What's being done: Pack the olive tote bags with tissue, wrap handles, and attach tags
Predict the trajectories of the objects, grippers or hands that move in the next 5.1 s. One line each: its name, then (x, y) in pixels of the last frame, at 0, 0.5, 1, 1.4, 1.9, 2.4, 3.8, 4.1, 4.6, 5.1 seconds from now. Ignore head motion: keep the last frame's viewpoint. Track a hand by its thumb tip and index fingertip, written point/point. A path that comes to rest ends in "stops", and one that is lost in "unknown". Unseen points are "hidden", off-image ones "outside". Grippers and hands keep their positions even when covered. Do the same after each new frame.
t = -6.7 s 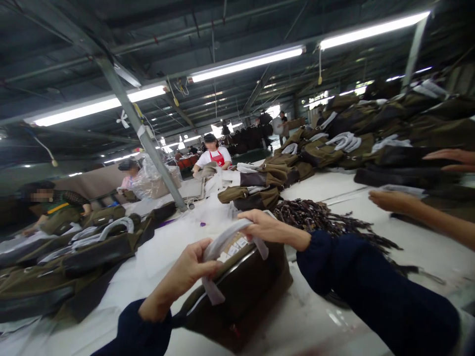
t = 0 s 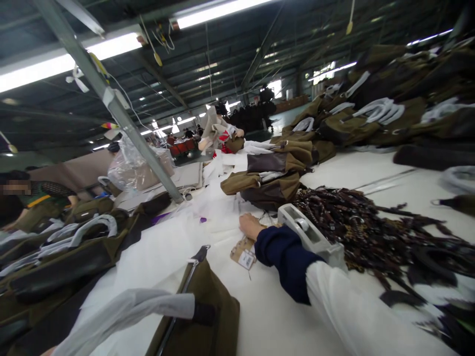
white serrated tie strip: hidden hidden (231, 228) outside outside hidden hidden hidden hidden hidden
right hand: (238, 227)/(240, 223) (235, 217)/(239, 215) (242, 241)/(245, 237) outside outside unknown

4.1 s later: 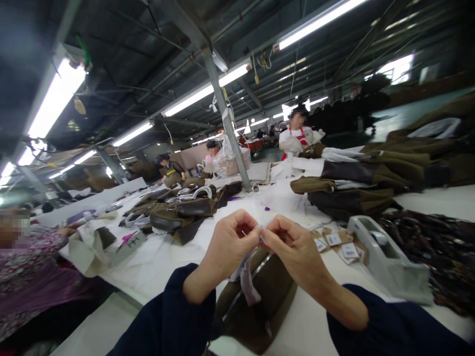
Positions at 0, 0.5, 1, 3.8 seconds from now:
olive tote bag with wrapped handles: (256, 300) (256, 300) (256, 300) (269, 317)
white serrated tie strip: (260, 232) (256, 234) (250, 233) (269, 235)
left hand: (263, 230)/(257, 232) (255, 236)/(255, 235) (251, 226)/(250, 227) (276, 252)/(277, 227)
right hand: (263, 230)/(273, 244) (258, 232)/(267, 246) (252, 226)/(258, 237) unknown

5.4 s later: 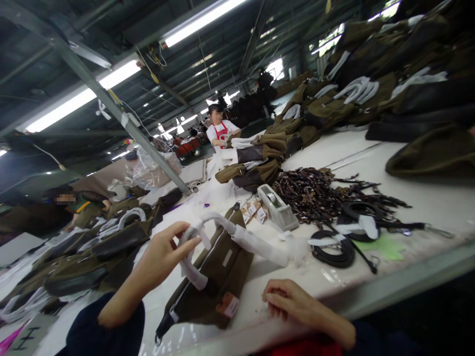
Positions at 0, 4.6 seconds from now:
left hand: (198, 236)/(194, 238) (239, 204)/(240, 206)
right hand: (265, 297)/(267, 305) outside

